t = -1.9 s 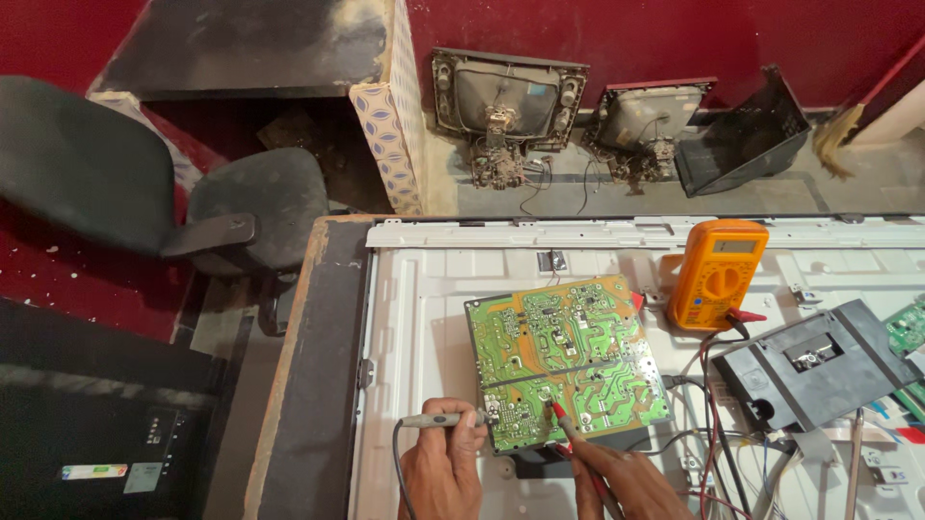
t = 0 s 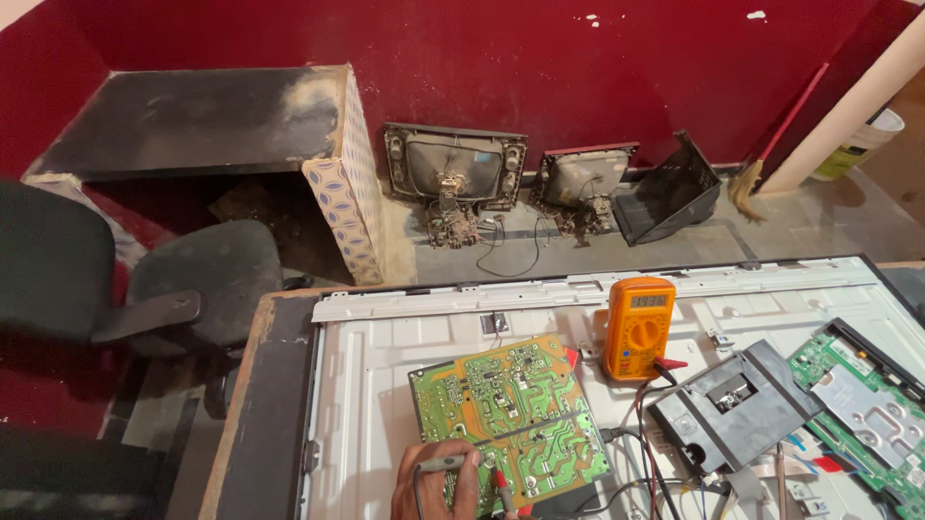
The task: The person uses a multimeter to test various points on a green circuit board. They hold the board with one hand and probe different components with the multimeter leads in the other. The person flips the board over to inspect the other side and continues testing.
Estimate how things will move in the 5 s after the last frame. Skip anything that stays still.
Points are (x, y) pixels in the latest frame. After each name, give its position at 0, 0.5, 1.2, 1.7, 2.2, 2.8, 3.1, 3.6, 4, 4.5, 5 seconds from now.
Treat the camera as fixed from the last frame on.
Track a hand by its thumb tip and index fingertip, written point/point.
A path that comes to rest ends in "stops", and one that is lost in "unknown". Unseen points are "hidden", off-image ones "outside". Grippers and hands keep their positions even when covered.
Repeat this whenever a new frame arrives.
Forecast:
red-tipped probe with red lead: hidden hidden (509, 497) (509, 499) (507, 497) (508, 501) (507, 495) (506, 501) (509, 512) outside outside
left hand: (470, 458)/(467, 453) (469, 461)/(466, 452) (473, 461)/(469, 450) (473, 463)/(469, 452) (474, 462)/(470, 452) (475, 466)/(472, 460) (475, 460)/(470, 451) (476, 463)/(470, 457) (477, 471)/(471, 464) (479, 476)/(472, 468) (483, 482)/(472, 475)

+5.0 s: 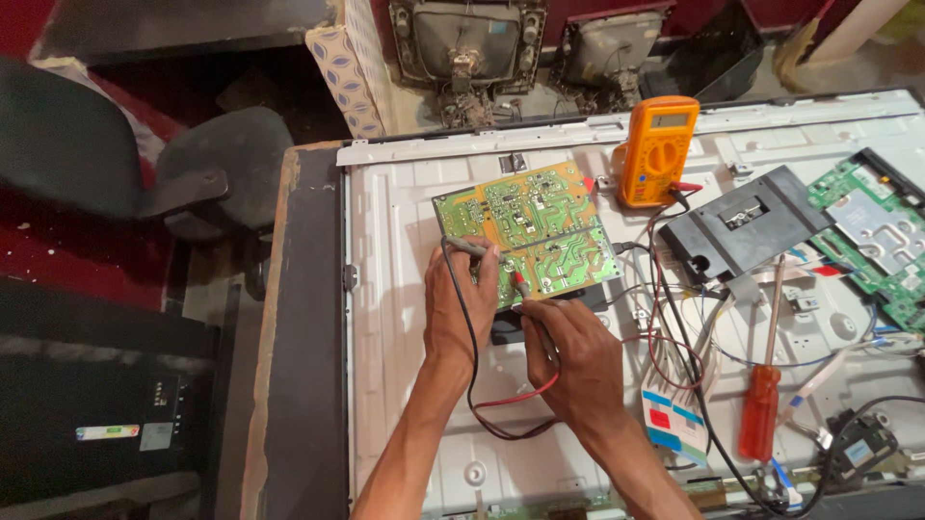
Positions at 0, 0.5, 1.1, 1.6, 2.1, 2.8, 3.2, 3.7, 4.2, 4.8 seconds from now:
red-tipped probe with red lead: (528, 298) (527, 307) (531, 314) (535, 316) (563, 327) (540, 320) (539, 319) (535, 318) (530, 309) (529, 307)
right hand: (529, 326)/(529, 309) (529, 333)/(530, 317) (530, 332)/(534, 317) (527, 334)/(535, 320) (556, 335)/(562, 315) (539, 332)/(543, 313) (537, 332)/(541, 312) (531, 336)/(536, 318) (529, 329)/(534, 313) (529, 328)/(532, 313)

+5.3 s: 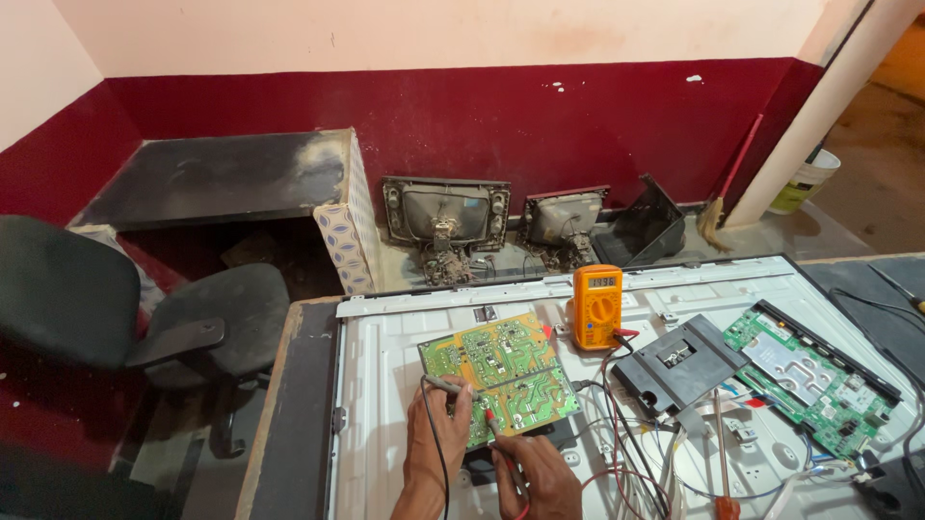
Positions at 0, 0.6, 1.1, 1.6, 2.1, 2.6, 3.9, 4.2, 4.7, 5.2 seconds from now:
grey probe with black lead: (445, 386) (436, 395) (438, 408) (437, 404) (435, 404) (434, 405) (433, 399) stops
red-tipped probe with red lead: (499, 433) (499, 435) (513, 428) stops
right hand: (500, 456)/(501, 439) (501, 454)/(504, 439) (513, 441)/(514, 425) (512, 438)/(511, 421) (508, 438)/(509, 420) (508, 438)/(508, 423) (508, 441)/(509, 426) (519, 438)/(516, 423) (514, 443)/(514, 428) (510, 445)/(511, 430)

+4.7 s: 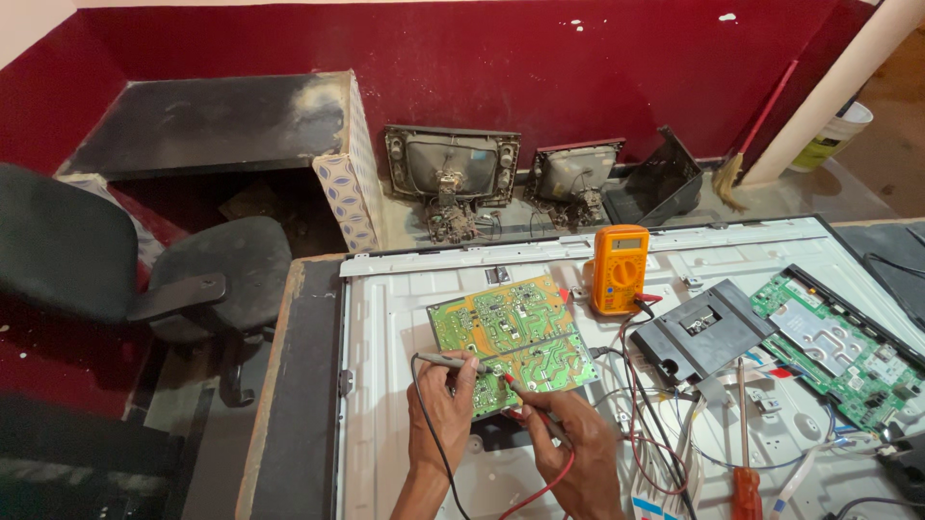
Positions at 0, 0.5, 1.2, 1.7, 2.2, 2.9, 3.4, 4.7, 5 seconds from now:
grey probe with black lead: (444, 360) (443, 358) (443, 356) (450, 356) (458, 354) stops

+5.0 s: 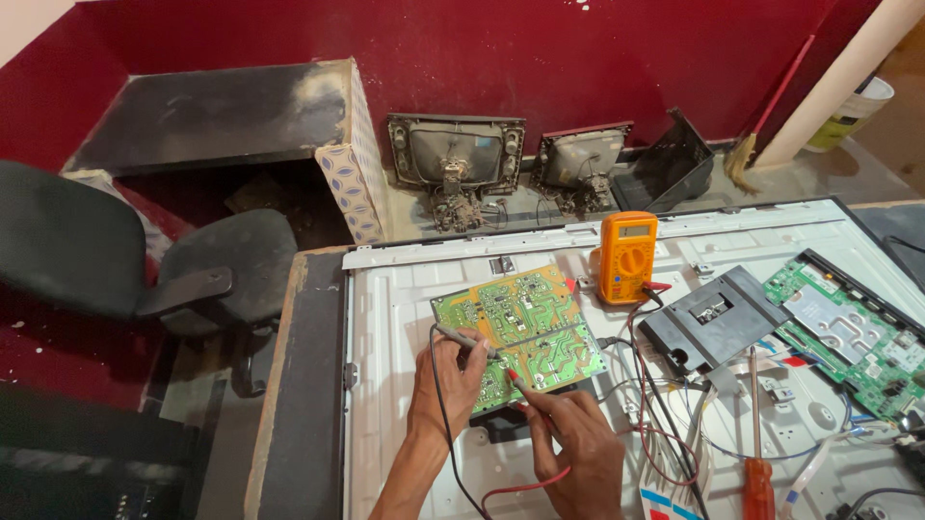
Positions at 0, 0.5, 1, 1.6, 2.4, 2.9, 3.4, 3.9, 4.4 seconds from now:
green and yellow circuit board: (517, 339) (517, 339) (517, 339) (517, 339) (517, 339) (517, 339) (517, 339) (519, 341) (537, 328)
grey probe with black lead: (460, 339) (460, 341) (467, 349) (454, 344) (463, 345) (403, 407) (416, 434) stops
red-tipped probe with red lead: (528, 394) (519, 395) (520, 395) (520, 397) (520, 397) (522, 429) (505, 495) (505, 495) hidden
small red and white box: hidden hidden hidden hidden hidden (530, 401) (530, 401) (530, 401) (541, 373)
left hand: (484, 344)/(476, 343) (485, 346)/(478, 344) (489, 352)/(480, 350) (481, 346)/(475, 345) (485, 347)/(478, 348) (425, 397)/(422, 380) (405, 438)/(421, 407) (468, 409)/(456, 373) (513, 393)/(490, 349)
right hand: (530, 408)/(531, 390) (521, 414)/(521, 402) (521, 416)/(521, 402) (522, 416)/(522, 403) (520, 417)/(519, 403) (529, 462)/(530, 435) (566, 456)/(548, 426) (562, 414)/(577, 364) (594, 397)/(612, 331)

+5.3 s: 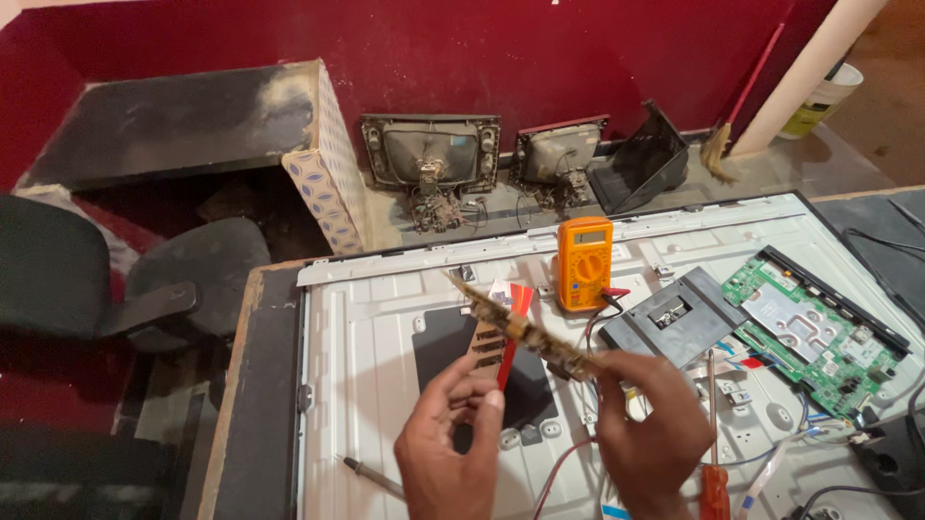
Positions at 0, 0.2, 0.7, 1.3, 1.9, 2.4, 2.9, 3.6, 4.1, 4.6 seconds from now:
green and yellow circuit board: (528, 332) (562, 315) (556, 298) (542, 303) (530, 315) (532, 325) (523, 361) (492, 400) stops
small red and white box: (496, 339) (485, 377) (479, 381) (477, 377) (487, 343) stops
left hand: (494, 398)/(472, 359) (482, 408)/(467, 374) (487, 423)/(474, 392) (490, 419)/(479, 392) (555, 384)/(533, 339) (583, 390)/(551, 346) (541, 435)/(518, 401) (467, 477)/(450, 445) (455, 482)/(441, 446) (439, 472)/(442, 439)
right hand: (602, 364)/(609, 359) (649, 320)/(654, 309) (647, 271)/(641, 270) (624, 266)/(620, 268) (610, 328)/(618, 319) (612, 349)/(620, 345) (568, 438)/(560, 422) (492, 494)/(486, 479) (476, 518)/(468, 495) (476, 514)/(471, 491)

